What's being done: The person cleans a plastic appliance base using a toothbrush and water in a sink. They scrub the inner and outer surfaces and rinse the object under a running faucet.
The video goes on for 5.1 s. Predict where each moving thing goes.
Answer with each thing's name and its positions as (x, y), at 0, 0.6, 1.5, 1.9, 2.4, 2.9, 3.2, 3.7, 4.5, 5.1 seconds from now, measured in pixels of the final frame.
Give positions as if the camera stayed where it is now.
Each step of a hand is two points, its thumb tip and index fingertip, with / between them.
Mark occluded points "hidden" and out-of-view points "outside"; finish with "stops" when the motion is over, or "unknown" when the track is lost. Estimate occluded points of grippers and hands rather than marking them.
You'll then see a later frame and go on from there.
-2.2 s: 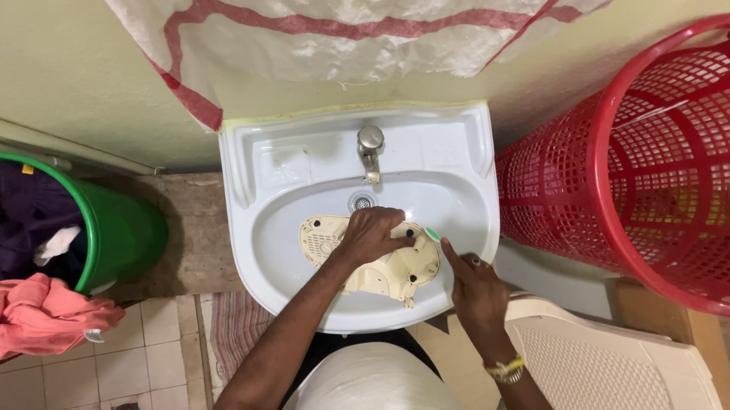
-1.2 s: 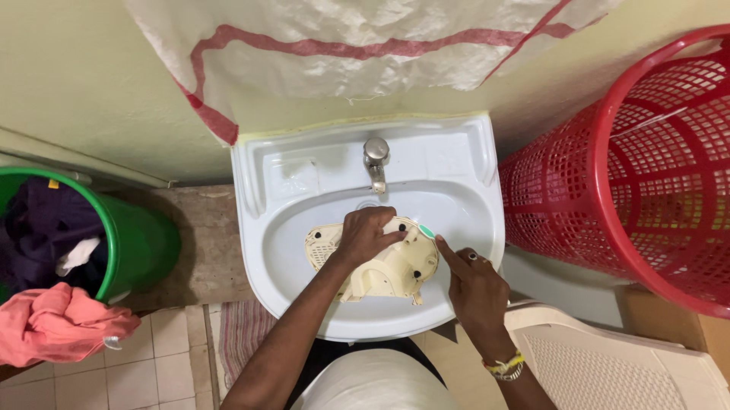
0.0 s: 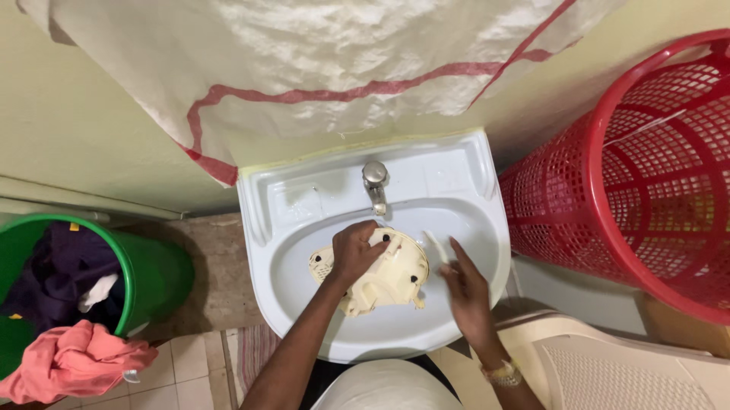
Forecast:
cream plastic appliance base: (371, 272) (362, 258) (362, 257) (363, 260) (368, 267) (369, 266) (369, 266) (371, 268) stops
green and white toothbrush: (446, 259) (422, 234) (416, 263) (420, 256) (416, 253) (425, 264) (423, 261) (413, 246) (422, 254) (429, 261)
left hand: (387, 242)/(370, 236) (375, 221)/(362, 216) (365, 210)/(352, 216) (363, 214)/(349, 221) (366, 215)/(358, 221) (367, 216)/(356, 224) (369, 217)/(358, 225) (372, 219)/(362, 222) (373, 217)/(359, 225) (379, 221)/(364, 228)
right hand: (446, 272)/(452, 242) (428, 252)/(421, 222) (428, 283)/(412, 252) (430, 284)/(420, 256) (425, 276)/(413, 249) (432, 285)/(420, 256) (432, 282)/(417, 252) (425, 270)/(411, 240) (430, 275)/(421, 249) (439, 281)/(423, 253)

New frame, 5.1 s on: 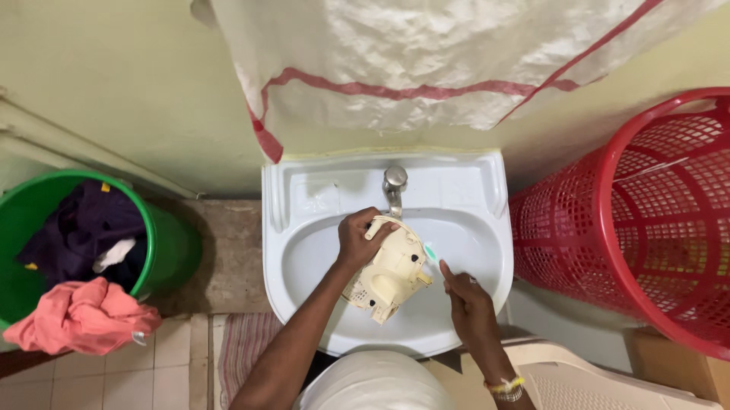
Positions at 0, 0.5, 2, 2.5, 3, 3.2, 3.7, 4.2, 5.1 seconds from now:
cream plastic appliance base: (384, 271) (386, 271) (388, 266) (385, 266) (381, 267) (380, 263) (382, 262) (385, 259) (390, 255)
green and white toothbrush: (441, 266) (424, 237) (426, 237) (438, 269) (435, 281) (431, 280) (411, 268) (440, 271) (464, 281)
left hand: (397, 224)/(381, 229) (404, 234)/(389, 227) (403, 231)/(394, 220) (410, 237)/(395, 225) (413, 228)/(392, 226) (416, 232)/(395, 227) (422, 243)/(399, 229) (414, 230)/(397, 226) (408, 225)/(393, 225)
right hand: (448, 287)/(437, 258) (439, 261)/(422, 233) (456, 249)/(419, 227) (469, 279)/(435, 258) (451, 312)/(440, 275) (441, 312)/(436, 276) (425, 292)/(408, 259) (452, 309)/(444, 266) (464, 309)/(466, 275)

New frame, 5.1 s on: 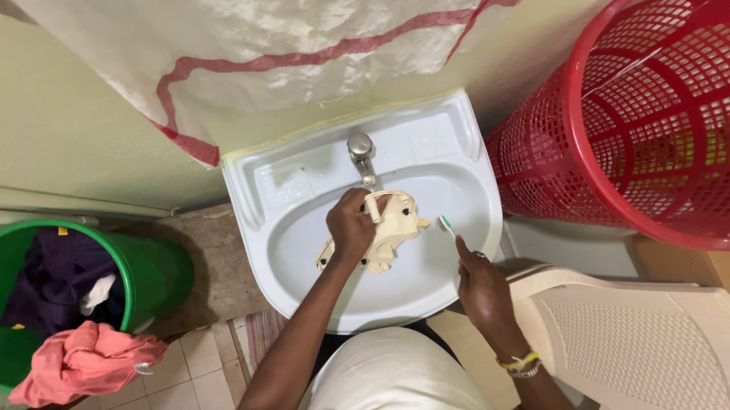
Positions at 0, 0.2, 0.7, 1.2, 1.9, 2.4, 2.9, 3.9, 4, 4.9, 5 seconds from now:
cream plastic appliance base: (378, 232) (378, 233) (374, 231) (355, 235) (354, 240) (354, 240) (356, 234) (356, 224) (361, 228) (350, 248) (355, 247)
green and white toothbrush: (459, 240) (433, 242) (431, 236) (423, 208) (399, 198) (401, 223) (393, 209) (376, 232) (394, 214) (380, 156) (349, 141)
left hand: (388, 197)/(373, 200) (387, 199)/(373, 199) (380, 201)/(368, 202) (320, 178)/(320, 188) (313, 184)/(316, 192) (308, 183)/(310, 185) (306, 184)/(311, 187) (326, 178)/(322, 198) (324, 182)/(323, 200) (305, 239)/(306, 238) (311, 244)/(311, 242)
right hand: (464, 267)/(460, 234) (440, 269)/(436, 239) (444, 267)/(437, 236) (431, 230)/(424, 204) (411, 225)/(400, 195) (419, 242)/(402, 217) (412, 232)/(395, 204) (407, 247)/(375, 227) (420, 229)/(393, 209) (370, 171)/(383, 148) (345, 157)/(359, 117)

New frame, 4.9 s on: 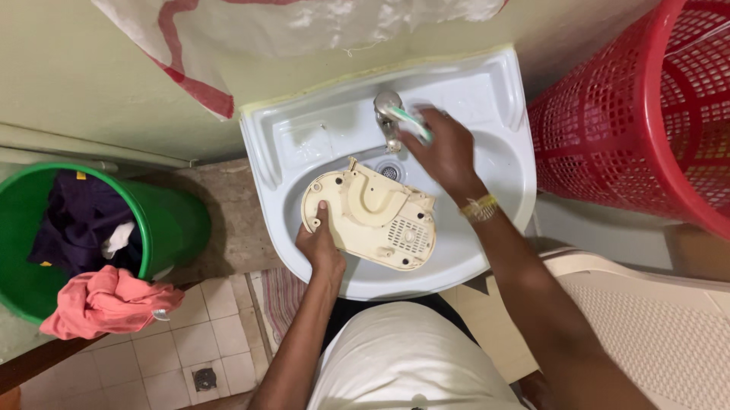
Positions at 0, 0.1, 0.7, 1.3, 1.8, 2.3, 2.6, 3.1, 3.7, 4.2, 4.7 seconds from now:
cream plastic appliance base: (370, 218) (374, 218) (419, 199) (431, 187) (433, 191) (353, 207) (340, 216) (340, 217) (336, 223) stops
green and white toothbrush: (411, 122) (378, 103) (432, 114) (424, 161) (430, 157) (411, 155) (408, 172) (423, 180) (461, 185) (447, 88) (434, 90)
left hand: (324, 204)/(324, 203) (330, 210)/(329, 208) (375, 194)/(376, 192) (365, 180)/(391, 174) (375, 181)/(391, 177) (313, 226)/(318, 218) (301, 232)/(304, 225) (303, 234)/(307, 226) (302, 235)/(304, 223) (306, 240)/(311, 232) (305, 243)/(309, 235)
right hand: (399, 138)/(415, 114) (372, 120)/(391, 77) (426, 131)/(423, 113) (399, 170)/(388, 163) (401, 161)/(395, 156) (386, 165)/(382, 159) (403, 182)/(407, 179) (423, 182)/(418, 172) (464, 196)/(462, 187) (440, 91)/(433, 81) (389, 157)/(381, 158)

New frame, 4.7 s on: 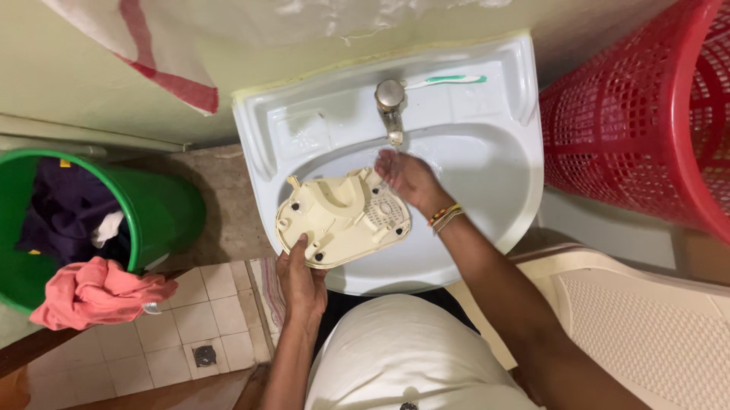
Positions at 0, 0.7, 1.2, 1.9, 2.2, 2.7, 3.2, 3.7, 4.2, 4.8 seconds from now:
cream plastic appliance base: (342, 218) (431, 183) (460, 190) (460, 204) (452, 206) (390, 206) (348, 208) (356, 213) (357, 213) (363, 214)
left hand: (303, 236)/(308, 227) (370, 186)/(377, 175) (396, 160)/(402, 162) (401, 171)/(403, 170) (400, 169)/(402, 166) (319, 192)/(331, 186) (299, 221)/(292, 210) (309, 220)/(299, 208) (313, 216)/(306, 205) (327, 220)/(324, 212)
right hand: (395, 149)/(386, 149) (474, 171)/(476, 169) (503, 185)/(510, 173) (496, 195)/(506, 177) (495, 196)/(498, 184) (442, 201)/(438, 203) (407, 186)/(409, 164) (400, 182)/(397, 179) (399, 189)/(400, 186) (397, 187)/(399, 180)

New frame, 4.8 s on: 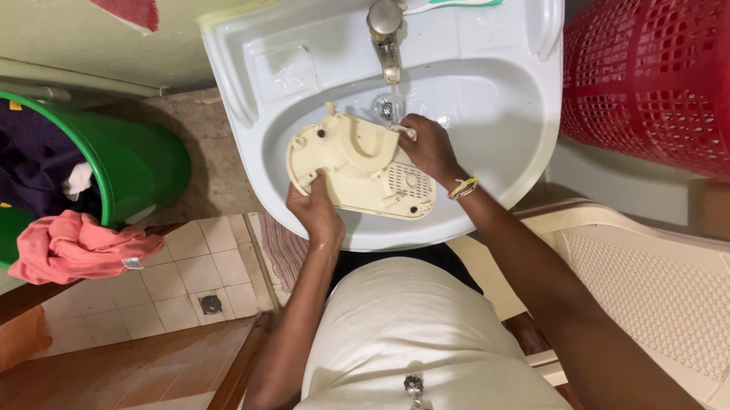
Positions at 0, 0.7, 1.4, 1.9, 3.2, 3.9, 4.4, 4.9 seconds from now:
cream plastic appliance base: (360, 165) (351, 159) (328, 140) (419, 111) (321, 173) (348, 169) (383, 136) (373, 145)
left hand: (321, 172)/(317, 163) (313, 173)/(307, 165) (303, 183)/(270, 169) (353, 134)/(355, 126) (295, 228)/(288, 217) (304, 215)/(300, 203) (328, 151)/(326, 143) (316, 158)/(321, 155)
right hand: (398, 134)/(400, 127) (392, 120)/(381, 112) (374, 109)/(370, 102) (477, 99)/(486, 84) (394, 114)/(384, 117) (390, 120)/(390, 120) (431, 136)/(438, 97) (435, 149)/(435, 125)

